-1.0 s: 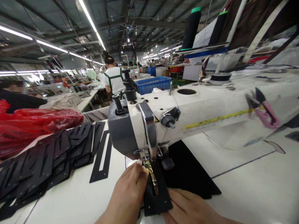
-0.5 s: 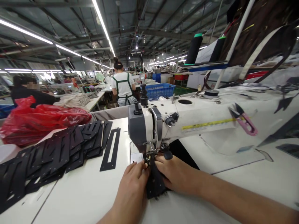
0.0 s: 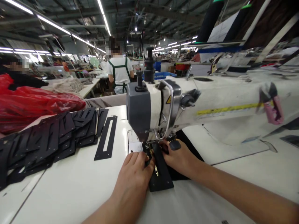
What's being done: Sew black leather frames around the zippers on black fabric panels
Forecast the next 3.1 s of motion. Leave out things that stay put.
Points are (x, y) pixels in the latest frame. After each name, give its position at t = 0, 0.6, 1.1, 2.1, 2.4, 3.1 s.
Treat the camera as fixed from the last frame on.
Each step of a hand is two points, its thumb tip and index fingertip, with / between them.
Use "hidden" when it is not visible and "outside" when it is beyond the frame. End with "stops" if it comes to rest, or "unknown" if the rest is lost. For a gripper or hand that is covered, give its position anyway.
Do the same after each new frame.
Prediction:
black fabric panel with zipper and leather frame: (164, 168) (166, 165) (171, 159) (165, 144) (160, 145) (158, 146)
left hand: (150, 169)/(156, 161) (148, 170)/(156, 162) (154, 178)/(160, 174) (145, 163)/(152, 159) (147, 161)/(151, 159) (146, 155)/(148, 156)
right hand: (161, 149)/(158, 152) (161, 145)/(161, 147) (168, 181)/(154, 177) (159, 155)/(149, 157) (158, 153)/(153, 159) (158, 151)/(155, 157)

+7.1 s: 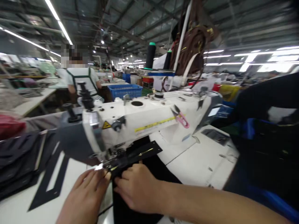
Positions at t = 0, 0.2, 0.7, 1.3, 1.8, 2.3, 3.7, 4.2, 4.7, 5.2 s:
black fabric panel with zipper and leather frame: (143, 162) (143, 166) (140, 166) (143, 169) (142, 169) (143, 167) (121, 222) outside (120, 212) (134, 199)
left hand: (95, 190)/(111, 181) (103, 187)/(112, 178) (104, 186)/(111, 178) (107, 184)/(111, 178) (105, 181)/(110, 178) (104, 180)/(108, 179) outside/(114, 208) (108, 198)/(115, 189) (114, 189)/(121, 188) outside/(119, 203)
right hand: (116, 189)/(121, 188) (118, 178)/(114, 177) (115, 179)/(109, 177) (115, 177)/(111, 178) (115, 175)/(109, 178) (116, 175)/(111, 178) outside (133, 190)/(126, 193) (128, 211)/(118, 213) unknown

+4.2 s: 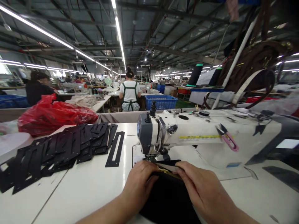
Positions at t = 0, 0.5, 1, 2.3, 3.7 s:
black fabric panel with zipper and leather frame: (166, 190) (167, 184) (172, 187) (171, 188) (170, 193)
left hand: (155, 175)/(160, 171) (159, 170)/(163, 173) (152, 193)/(160, 183) (148, 178)/(153, 179) (147, 175)/(154, 170)
right hand: (181, 170)/(175, 172) (179, 179)/(170, 179) unknown

